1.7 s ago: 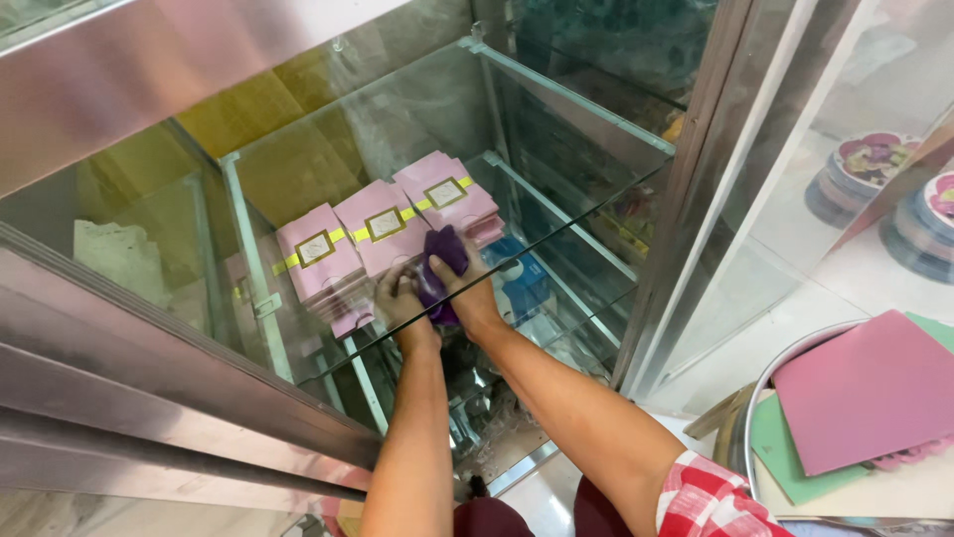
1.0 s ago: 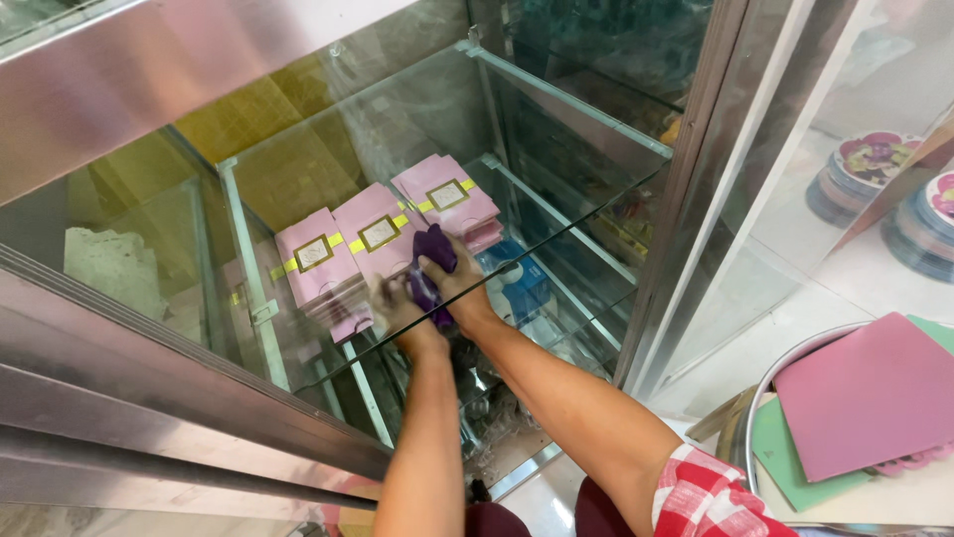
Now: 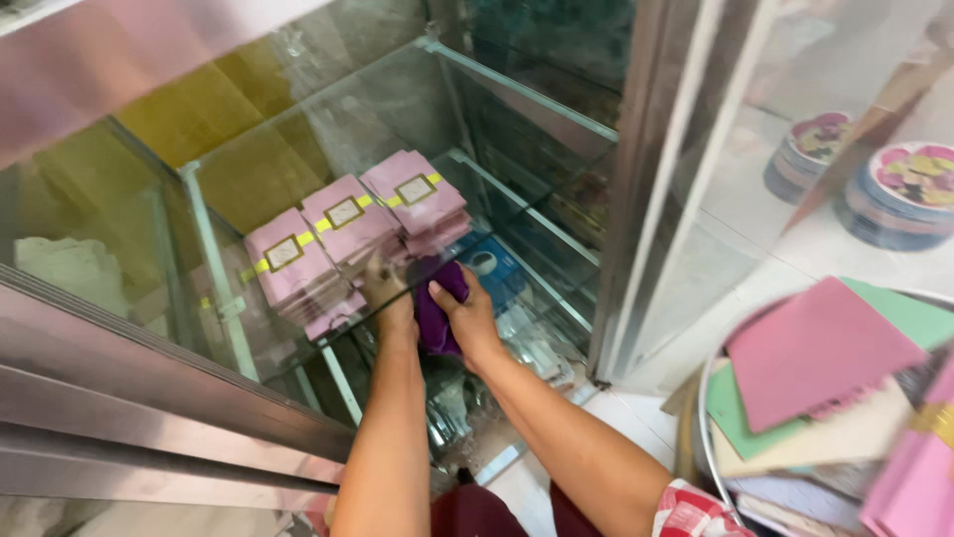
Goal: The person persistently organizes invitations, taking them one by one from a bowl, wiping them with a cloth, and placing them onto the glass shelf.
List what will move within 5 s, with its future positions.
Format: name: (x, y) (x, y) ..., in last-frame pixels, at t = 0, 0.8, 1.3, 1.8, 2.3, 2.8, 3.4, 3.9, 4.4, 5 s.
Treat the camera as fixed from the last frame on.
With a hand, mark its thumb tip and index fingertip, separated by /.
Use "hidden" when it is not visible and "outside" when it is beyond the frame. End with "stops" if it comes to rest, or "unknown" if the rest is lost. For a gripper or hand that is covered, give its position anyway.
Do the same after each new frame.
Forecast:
purple cloth: (438, 306) outside outside outside outside outside (693, 440) (533, 436) (469, 470) (540, 409)
pink invitation with gold band: hidden outside outside outside (920, 530) (787, 472) (596, 435) (518, 434) (528, 428) (519, 431)
left hand: (409, 258)/(385, 242) (638, 445)/(648, 424) outside outside outside/(798, 497) outside/(702, 485) outside/(520, 479) (482, 521)/(467, 476) (478, 511)/(464, 472) (483, 513)/(469, 470)
right hand: (430, 289)/(443, 266) outside/(866, 518) outside outside outside outside/(901, 519) (690, 465)/(694, 409) (551, 451)/(519, 411) (494, 506)/(447, 460) (561, 432)/(530, 388)

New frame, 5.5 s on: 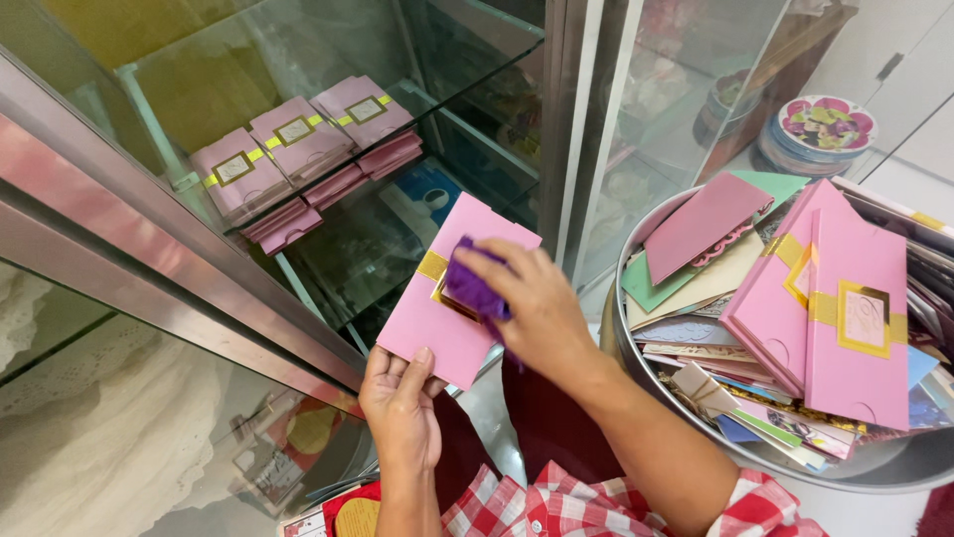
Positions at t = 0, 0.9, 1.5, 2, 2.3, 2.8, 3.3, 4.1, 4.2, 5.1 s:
purple cloth: (477, 280) (466, 246) (436, 249) (450, 264) (426, 224) (389, 199) (382, 196) (390, 202) (395, 205) (698, 346)
pink invitation with gold band: (459, 289) (445, 263) (403, 246) (382, 239) (349, 189) (318, 159) (301, 146) (291, 129) stops
left hand: (426, 359)/(413, 337) (422, 324)/(408, 308) (403, 305)/(384, 306) (397, 284)/(372, 294) (372, 230)/(342, 244) (340, 186)/(308, 205) (318, 172)/(311, 185) (318, 166)/(302, 170) (318, 167)/(312, 173) (611, 310)/(618, 292)
right hand: (478, 313)/(462, 261) (457, 269)/(458, 219) (428, 267)/(429, 220) (437, 271)/(447, 232) (414, 222)/(429, 187) (373, 193)/(383, 176) (369, 189)/(377, 180) (378, 194)/(386, 175) (383, 195)/(393, 173) (685, 374)/(724, 298)

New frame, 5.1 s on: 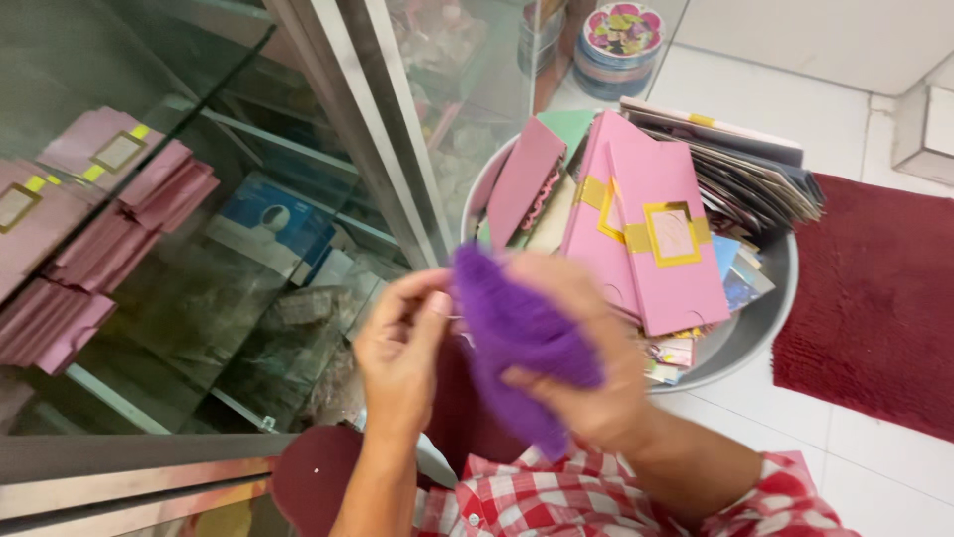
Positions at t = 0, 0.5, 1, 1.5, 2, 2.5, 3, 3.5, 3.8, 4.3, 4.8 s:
purple cloth: (519, 337) (763, 261) (743, 280) (676, 297) (600, 249) (439, 238) (295, 361) (274, 338) (268, 325) (282, 360) (343, 277)
pink invitation with gold band: (668, 234) (668, 234) (658, 240) (624, 241) (538, 241) (400, 276) (368, 300) (357, 316) (350, 320) (323, 306) (325, 310)
left hand: (446, 310)/(447, 288) (655, 391)/(655, 348) (650, 359)/(654, 335) (609, 330)/(613, 283) (487, 341)/(494, 306) (336, 398)/(334, 373) (304, 416)/(285, 429) (297, 421)/(283, 435) (291, 422)/(284, 438) (267, 411)/(260, 408) (274, 407)/(267, 400)
right hand: (515, 371)/(527, 277) (756, 257)/(786, 203) (738, 275)/(743, 235) (659, 302)/(674, 242) (581, 279)/(590, 208) (439, 267)/(419, 202) (343, 379)/(258, 345) (296, 370)/(243, 317) (306, 348)/(231, 312) (323, 381)/(251, 349) (357, 304)/(317, 251)

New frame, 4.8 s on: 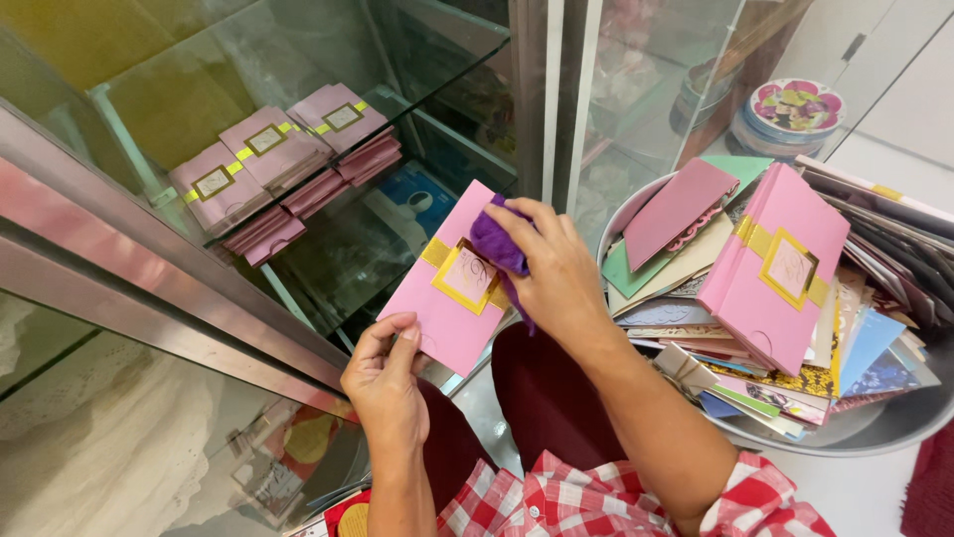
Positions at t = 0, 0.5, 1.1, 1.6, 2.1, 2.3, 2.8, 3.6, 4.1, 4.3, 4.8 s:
purple cloth: (501, 245) (441, 319) (470, 270) (445, 210) (425, 178) (416, 165) (398, 136) (383, 124) (423, 198) (461, 234) (679, 325)
pink invitation with gold band: (461, 277) (450, 265) (399, 214) (371, 163) (365, 139) (361, 132) (346, 121) (331, 107) (337, 116) stops
left hand: (412, 335)/(409, 327) (407, 330)/(392, 308) (406, 277)/(361, 264) (387, 210)/(351, 206) (393, 169)/(363, 169) (382, 162)/(358, 163) (365, 165)/(346, 166) (365, 158)/(332, 135) (402, 220)/(395, 198) (435, 246)/(433, 228) (607, 281)/(616, 265)
right hand: (503, 272)/(490, 218) (450, 349)/(418, 305) (453, 268)/(478, 225) (434, 197)/(459, 177) (421, 160)/(444, 148) (413, 146)/(433, 138) (397, 121)/(417, 112) (368, 110)/(387, 83) (423, 187)/(444, 165) (458, 232)/(480, 194) (664, 340)/(723, 283)

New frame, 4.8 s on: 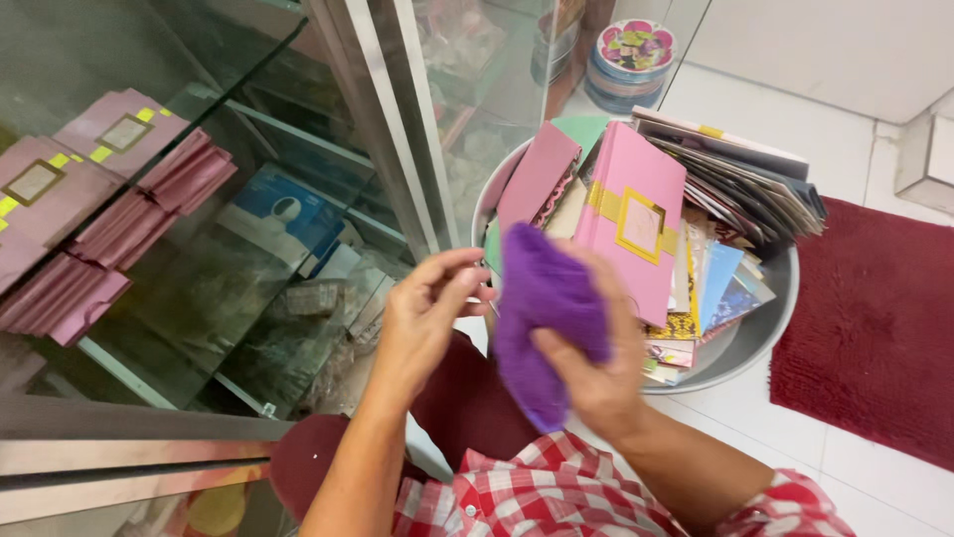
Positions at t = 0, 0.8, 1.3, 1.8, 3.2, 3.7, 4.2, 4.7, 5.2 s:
purple cloth: (546, 316) (727, 254) (724, 257) (727, 253) (369, 292) (273, 320) (278, 231) (244, 274) (237, 390)
pink invitation with gold band: (635, 222) (633, 225) (650, 225) (666, 198) (336, 225) (312, 271) (319, 308) (314, 320) (296, 304)
left hand: (473, 279)/(479, 258) (587, 318)/(594, 293) (623, 327)/(632, 299) (689, 338)/(662, 267) (300, 372)/(270, 321) (277, 405)/(251, 358) (281, 426)/(261, 381) (279, 427)/(258, 384) (268, 415)/(244, 383)
right hand: (536, 334)/(578, 263) (736, 253)/(788, 211) (728, 256)/(776, 214) (727, 255)/(774, 214) (403, 313)/(334, 273) (289, 361)/(235, 320) (318, 256)/(236, 219) (286, 290)/(202, 268) (264, 421)/(199, 402)

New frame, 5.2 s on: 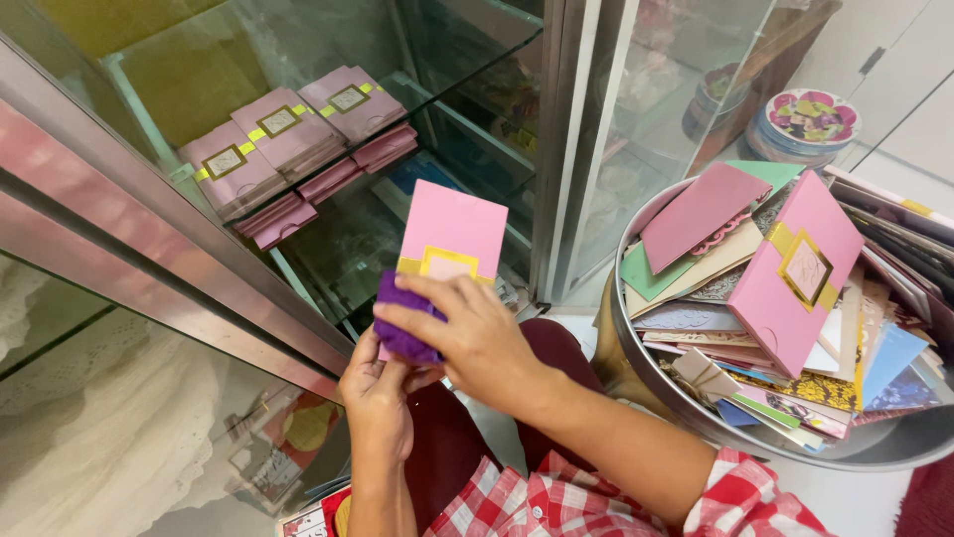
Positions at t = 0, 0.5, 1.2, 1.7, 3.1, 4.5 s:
purple cloth: (408, 316) (474, 235) (465, 284) (489, 237) (462, 154) (446, 128)
pink invitation with gold band: (447, 268) (461, 291) (404, 243) (455, 156) (434, 107) (409, 89)
left hand: (410, 350)/(395, 319) (425, 358)/(419, 328) (388, 313)/(373, 291) (440, 208)/(435, 205) (451, 140)/(446, 142) (442, 159)/(427, 144)
right hand: (417, 351)/(384, 315) (477, 265)/(456, 217) (459, 305)/(450, 257) (476, 215)/(495, 202) (461, 139)/(475, 110) (419, 109)/(432, 89)

